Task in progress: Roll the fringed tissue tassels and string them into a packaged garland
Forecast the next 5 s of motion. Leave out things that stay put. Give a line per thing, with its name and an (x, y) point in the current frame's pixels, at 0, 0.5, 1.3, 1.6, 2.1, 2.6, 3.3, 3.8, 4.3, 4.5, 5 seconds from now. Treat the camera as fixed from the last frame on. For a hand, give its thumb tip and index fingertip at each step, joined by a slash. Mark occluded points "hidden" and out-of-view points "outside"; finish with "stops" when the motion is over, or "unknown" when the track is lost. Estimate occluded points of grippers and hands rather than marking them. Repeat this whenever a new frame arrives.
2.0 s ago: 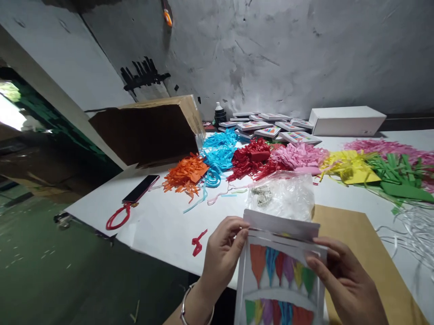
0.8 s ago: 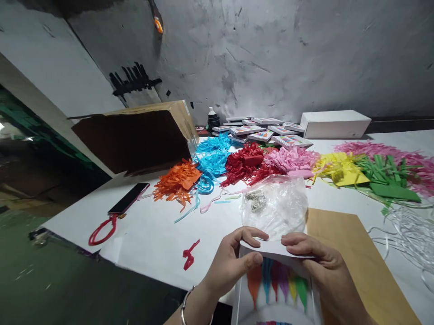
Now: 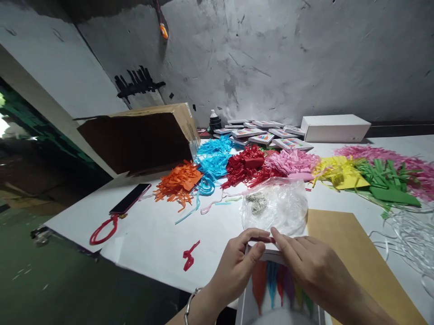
white garland box with tassel picture: (279, 287) (279, 286) (290, 283) (291, 279) (293, 284) (288, 288) (298, 296) (280, 293) (239, 260) (223, 241) (234, 230)
glossy brown sticker sheet: (356, 255) (356, 255) (356, 255) (356, 255) (356, 255) (356, 255) (356, 255) (356, 255) (356, 255) (356, 255) (399, 233)
left hand: (264, 242)/(272, 239) (259, 239)/(263, 241) (274, 241)/(269, 220) (276, 250)/(262, 208) (282, 244)/(263, 204) (278, 255)/(256, 199) (300, 265)/(306, 267) (269, 256)/(279, 254) (235, 209)/(232, 212) (248, 195)/(240, 197) (328, 254)/(312, 239)
right hand: (288, 250)/(272, 233) (304, 251)/(280, 236) (282, 251)/(277, 263) (284, 246)/(275, 252) (284, 246)/(278, 255) (277, 259)/(281, 271) (299, 262)/(320, 281) (309, 271)/(289, 257) (352, 274)/(342, 242) (361, 304)/(355, 276) (340, 300)/(344, 272)

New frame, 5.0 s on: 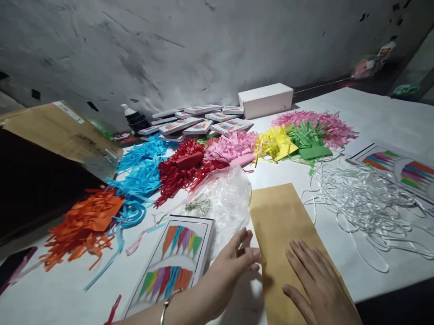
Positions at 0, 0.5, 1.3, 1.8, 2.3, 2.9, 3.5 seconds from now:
glossy brown sticker sheet: (288, 244) (293, 227) (285, 214) (273, 214) (265, 217) (265, 219) (266, 224)
left hand: (262, 252)/(255, 232) (263, 241)/(260, 247) (270, 241)/(276, 231) (274, 246)/(283, 238) (270, 253)/(278, 243) (271, 247)/(280, 240) (272, 245)/(280, 240)
right hand: (286, 282)/(286, 252) (323, 252)/(321, 233) (318, 244)/(323, 226) (287, 247)/(282, 235) (283, 250)/(279, 238) (284, 252)/(282, 241) (283, 254)/(277, 252)

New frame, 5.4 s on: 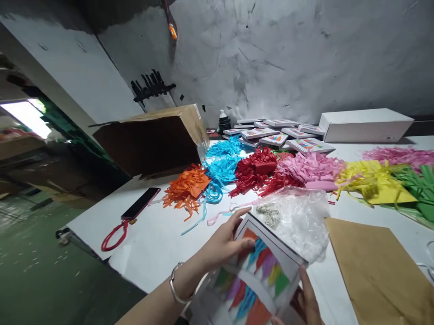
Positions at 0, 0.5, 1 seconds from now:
white garland box with tassel picture: (251, 275) outside outside
left hand: (255, 241)/(250, 210) outside/(243, 306) (258, 314)/(262, 312)

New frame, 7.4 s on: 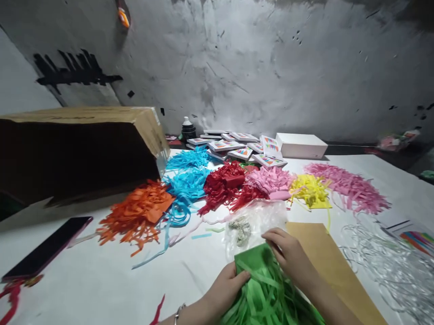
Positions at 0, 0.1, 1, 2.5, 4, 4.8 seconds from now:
stack of green fringed tissue: (264, 289) (260, 290) (255, 297) (261, 305) (256, 314) (258, 317)
left hand: (258, 272)/(260, 270) (256, 272)/(258, 269) (244, 270)/(255, 266) (255, 278)/(255, 277) (250, 277)/(255, 272) (256, 291)/(256, 270)
right hand: (268, 239)/(261, 239) (251, 233)/(247, 232) (254, 274)/(255, 283) (279, 301)/(273, 272) (261, 291)/(260, 296) (268, 292)/(263, 297)

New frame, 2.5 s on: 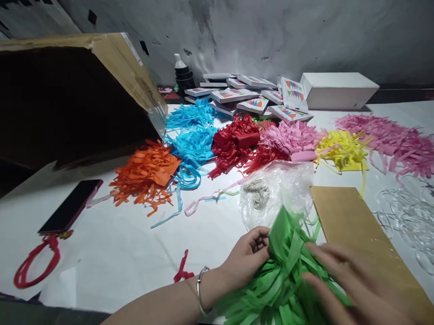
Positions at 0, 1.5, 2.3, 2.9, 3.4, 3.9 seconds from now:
stack of green fringed tissue: (285, 271) (280, 278) (282, 280) (279, 280) (277, 285) (273, 293)
left hand: (281, 250)/(277, 242) (274, 247)/(276, 237) (281, 260)/(277, 236) (281, 259)/(275, 234) (274, 255)/(276, 240) (271, 259)/(278, 245)
right hand: (314, 277)/(307, 248) (287, 259)/(286, 266) (294, 260)/(289, 265) (292, 262)/(287, 270) (289, 265)/(283, 250) (286, 255)/(272, 236)

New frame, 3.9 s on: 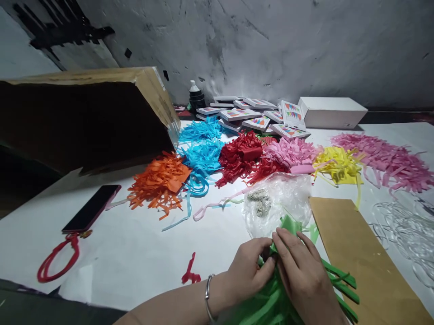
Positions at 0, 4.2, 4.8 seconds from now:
stack of green fringed tissue: (275, 289) (372, 180) (372, 180)
single green fringed tissue sheet: hidden outside (361, 297)
left hand: (273, 260)/(279, 248) outside/(413, 264) (399, 306)/(397, 321)
right hand: (285, 254)/(274, 237) outside (398, 293)/(402, 270)

